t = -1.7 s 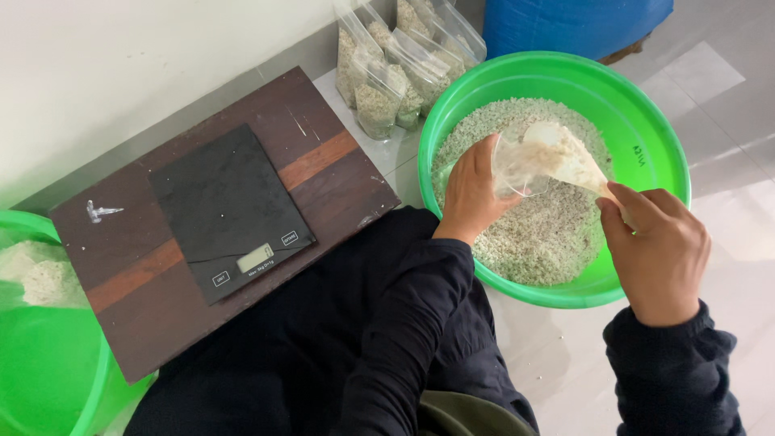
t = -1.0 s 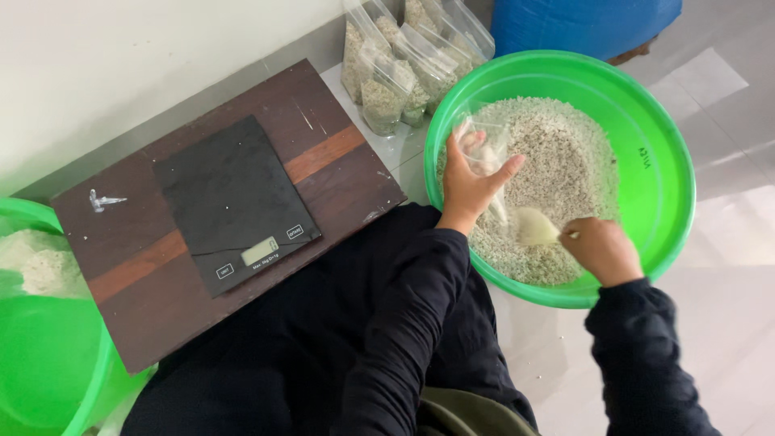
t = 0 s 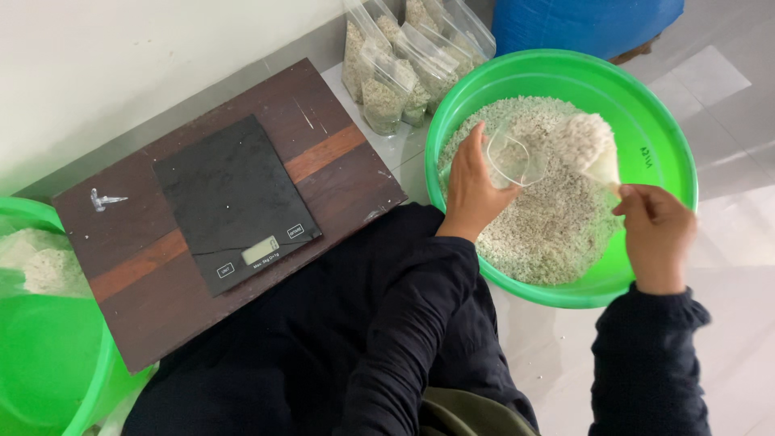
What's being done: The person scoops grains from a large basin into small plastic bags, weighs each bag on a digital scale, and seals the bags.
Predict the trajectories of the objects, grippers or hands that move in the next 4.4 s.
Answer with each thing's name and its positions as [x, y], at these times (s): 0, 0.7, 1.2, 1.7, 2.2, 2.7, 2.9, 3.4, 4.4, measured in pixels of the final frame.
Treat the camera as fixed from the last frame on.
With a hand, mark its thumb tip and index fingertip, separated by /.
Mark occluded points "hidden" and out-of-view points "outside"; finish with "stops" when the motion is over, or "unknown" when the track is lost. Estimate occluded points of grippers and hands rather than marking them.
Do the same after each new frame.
clear zip bag of grains: [511, 160] [517, 170] [506, 158] [492, 155] [517, 170] [521, 170] [513, 169] [505, 174] [531, 173]
cream plastic rice spoon: [605, 170] [587, 173] [568, 197] [532, 208] [605, 169] [592, 169] [614, 160] [533, 205] hidden
left hand: [522, 183]/[482, 124] [524, 193]/[497, 134] [526, 180]/[484, 129] [516, 164]/[466, 126] [527, 192]/[495, 136] [531, 195]/[497, 136] [531, 194]/[492, 134] [528, 171]/[502, 142] [566, 178]/[526, 111]
right hand: [627, 192]/[620, 198] [604, 200]/[612, 196] [586, 206]/[584, 213] [551, 224]/[547, 226] [629, 195]/[629, 201] [604, 202]/[617, 201] [626, 192]/[633, 192] [545, 221]/[549, 210] [480, 257]/[545, 172]

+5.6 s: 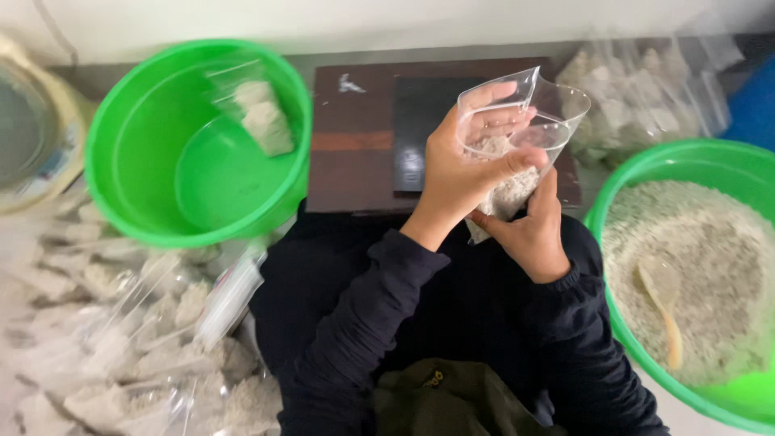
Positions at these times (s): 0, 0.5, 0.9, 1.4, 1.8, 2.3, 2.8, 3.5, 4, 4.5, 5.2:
clear zip bag of grains: [515, 151] [433, 133] [467, 133] [485, 129] [478, 145] [448, 126] [444, 129] [453, 101] [452, 116] [450, 87] [442, 82]
left hand: [544, 162]/[507, 83] [433, 225]/[399, 145] [451, 222]/[420, 162] [414, 166]/[436, 176] [414, 180]/[433, 182] [407, 176]/[411, 160] [409, 175]/[415, 162] [427, 141]/[429, 138] [460, 142]/[411, 94] [457, 107]/[427, 64] [392, 96]/[388, 63]
right hand: [468, 210]/[537, 148] [388, 213]/[439, 119] [437, 184]/[469, 132] [449, 175]/[471, 100] [449, 189]/[452, 116] [417, 195]/[466, 109] [399, 194]/[463, 138] [430, 159]/[455, 121] [439, 150]/[451, 111] [457, 119]/[459, 64] [469, 102]/[476, 49]

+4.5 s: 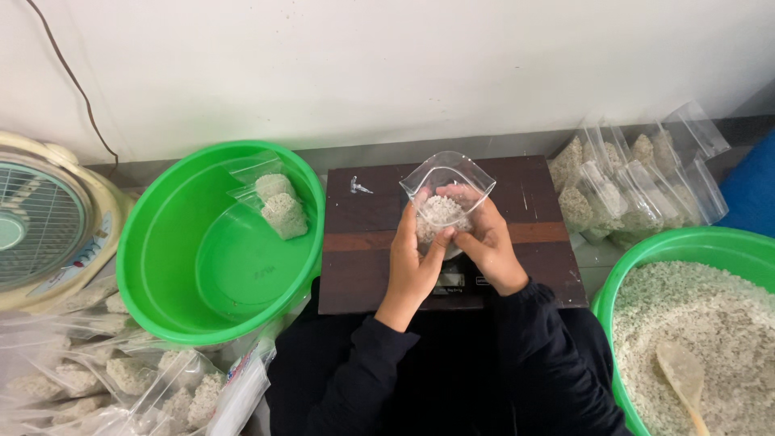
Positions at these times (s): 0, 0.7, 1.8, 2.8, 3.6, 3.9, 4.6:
clear zip bag of grains: [444, 203] [437, 198] [438, 198] [438, 198] [498, 230] [685, 312] [691, 308]
cream plastic rice spoon: [687, 388] [687, 388] [687, 388] [687, 388] [687, 388] [687, 388] [678, 403]
left hand: [452, 227]/[422, 188] [392, 218]/[388, 181] [375, 222]/[386, 190] [369, 228]/[385, 193] [527, 270]/[486, 220] [694, 349]/[663, 272] [704, 358]/[667, 282]
right hand: [453, 232]/[451, 185] [463, 218]/[467, 170] [481, 222]/[485, 183] [479, 226]/[481, 190] [523, 261]/[546, 214] [679, 337]/[696, 309] [677, 407]/[697, 414]

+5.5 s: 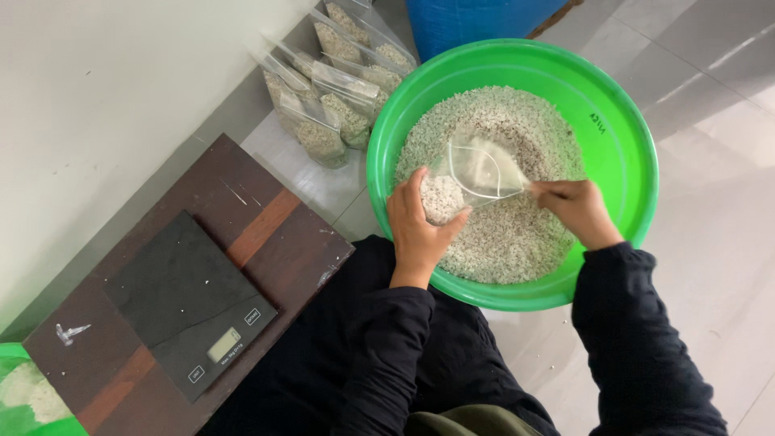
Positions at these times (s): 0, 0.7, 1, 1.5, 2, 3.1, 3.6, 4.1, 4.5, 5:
clear zip bag of grains: [460, 182] [473, 186] [465, 181] [450, 180] [462, 181] [466, 186] [507, 190] [425, 177] [242, 272] [149, 267]
cream plastic rice spoon: [509, 176] [557, 170] [565, 163] [508, 203] [583, 148] [505, 216] [515, 223] stops
left hand: [472, 211]/[423, 167] [466, 215]/[433, 176] [466, 208]/[424, 172] [461, 204]/[411, 169] [462, 209]/[423, 173] [469, 218]/[429, 172] [527, 229]/[461, 180] [435, 247]/[365, 183] [255, 317]/[178, 281] [180, 322]/[112, 301]
right hand: [538, 202]/[530, 189] [591, 199]/[591, 190] [587, 184]/[585, 178] [524, 210]/[525, 207] [616, 174]/[616, 172] [507, 226]/[519, 198] [455, 242]/[473, 205] [407, 234]/[411, 182] [272, 290]/[250, 234] [206, 308]/[169, 264]

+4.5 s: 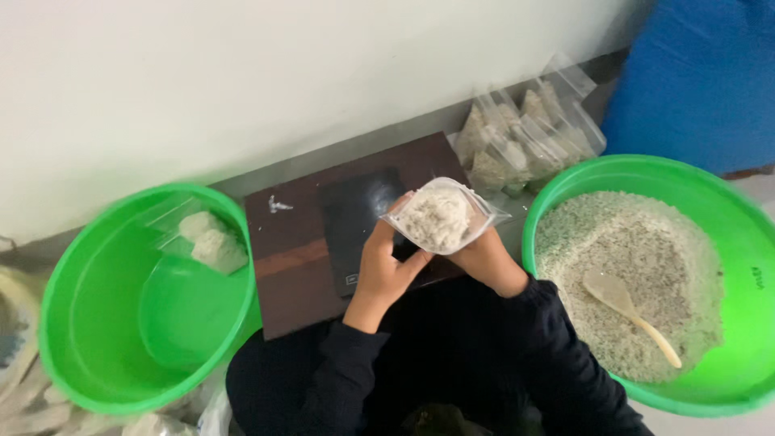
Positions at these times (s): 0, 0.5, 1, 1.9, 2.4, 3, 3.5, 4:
clear zip bag of grains: [438, 216] [376, 180] [369, 181] [366, 185] stops
left hand: [442, 247]/[411, 195] [382, 223]/[343, 187] [370, 228]/[334, 187] [350, 225]/[319, 193] [348, 225]/[317, 192] [349, 224]/[320, 193] [357, 227]/[326, 194] [381, 223]/[340, 195]
right hand: [437, 243]/[446, 196] [380, 229]/[377, 186] [376, 233]/[375, 179] [388, 223]/[389, 172] [386, 222]/[386, 174] [387, 222]/[387, 177] [384, 226]/[382, 181] [378, 230]/[379, 183]

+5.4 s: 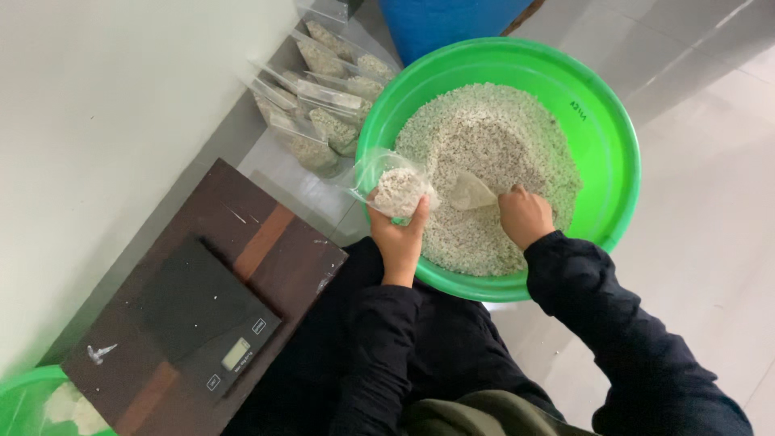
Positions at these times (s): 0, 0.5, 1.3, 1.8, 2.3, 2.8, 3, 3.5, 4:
clear zip bag of grains: [395, 188] [420, 185] [450, 184] [418, 180] [428, 179] [442, 180] [433, 184] [399, 257] [215, 271]
cream plastic rice spoon: [484, 196] [511, 168] [534, 149] [473, 210] [525, 141] [524, 145] [529, 157] [490, 236] [490, 236]
left hand: [432, 200]/[386, 184] [448, 205]/[398, 184] [458, 215]/[416, 190] [443, 201]/[393, 185] [445, 207]/[396, 187] [450, 211]/[406, 186] [450, 211]/[402, 187] [435, 276]/[374, 220] [254, 328]/[161, 288]
right hand: [507, 209]/[508, 211] [525, 188]/[527, 185] [562, 173]/[563, 163] [488, 218]/[494, 224] [546, 162]/[546, 175] [552, 172]/[559, 162] [558, 184]/[547, 196] [428, 277]/[427, 194] [262, 294]/[242, 245]

